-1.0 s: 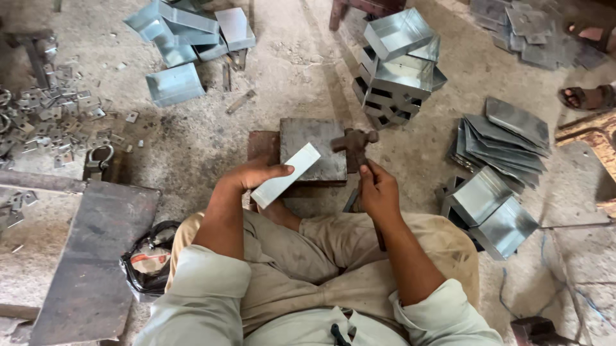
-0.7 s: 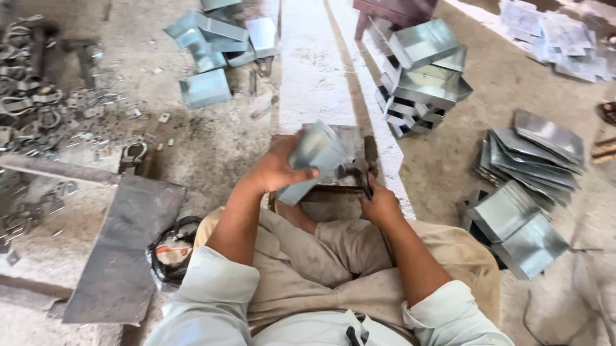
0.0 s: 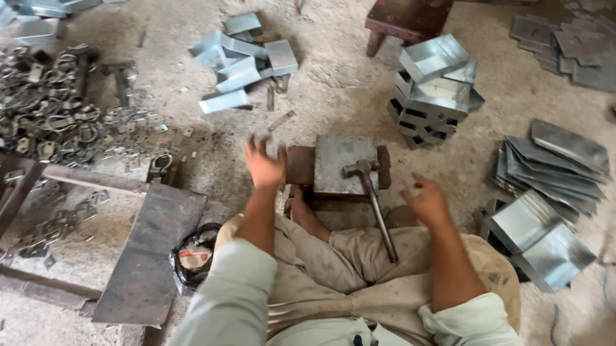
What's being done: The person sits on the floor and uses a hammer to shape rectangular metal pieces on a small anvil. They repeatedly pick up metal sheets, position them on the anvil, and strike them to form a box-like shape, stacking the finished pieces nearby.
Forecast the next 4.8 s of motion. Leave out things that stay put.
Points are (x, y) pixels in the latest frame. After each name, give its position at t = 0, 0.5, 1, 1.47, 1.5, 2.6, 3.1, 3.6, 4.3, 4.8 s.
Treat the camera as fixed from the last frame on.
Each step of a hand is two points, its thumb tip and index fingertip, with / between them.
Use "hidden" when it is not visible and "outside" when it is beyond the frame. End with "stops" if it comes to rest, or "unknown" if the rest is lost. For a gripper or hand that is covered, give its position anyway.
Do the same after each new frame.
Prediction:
ball-peen hammer: (373, 197) (373, 197) (373, 197) hidden hidden (441, 174) (383, 179) (382, 174) (389, 183) (403, 209)
folded sheet-metal box: (521, 221) (543, 197) (533, 200) (378, 177) (373, 180) (321, 171) (323, 172) (322, 174) (319, 172) (323, 181)
left hand: (283, 146)/(269, 133) (293, 155)/(287, 150) (310, 163)/(307, 154) (350, 184)/(346, 184) (348, 185)/(345, 186) (327, 172)/(333, 165) (332, 172)/(338, 166) (332, 173)/(338, 167) (329, 176)/(335, 162) (339, 171)/(336, 161)
right hand: (400, 189)/(415, 172) (490, 193)/(493, 203) (486, 195)/(499, 196) (377, 223)/(379, 220) (372, 224)/(374, 222) (427, 200)/(446, 178) (388, 187)/(395, 167) (380, 187)/(388, 168) (389, 198)/(397, 180) (397, 213)/(403, 199)

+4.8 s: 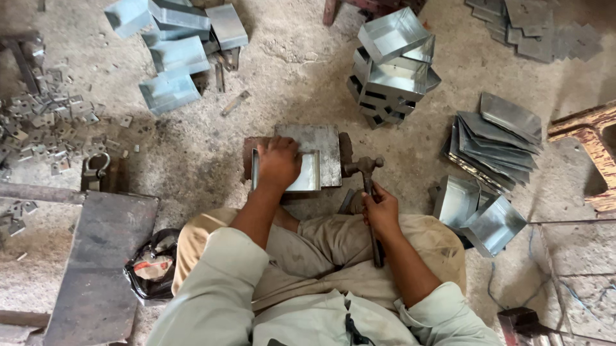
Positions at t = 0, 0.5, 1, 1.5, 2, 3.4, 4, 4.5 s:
ball-peen hammer: (369, 190) (367, 188) (511, 160) (381, 163) (368, 197) (369, 171) (356, 160) (347, 162)
folded sheet-metal box: (286, 170) (287, 168) (306, 140) (307, 138) (293, 158) (283, 157) stops
left hand: (302, 155)/(298, 144) (304, 197)/(298, 141) (320, 173)/(283, 120) (319, 171)/(283, 118) (305, 187)/(285, 135) (290, 155)/(297, 148) stops
right hand: (363, 194)/(368, 180) (361, 194)/(365, 179) (450, 178)/(472, 165) (367, 184)/(381, 162) (362, 198)/(368, 184) (385, 186)/(386, 170) (355, 176)/(363, 155) (350, 177)/(355, 157)

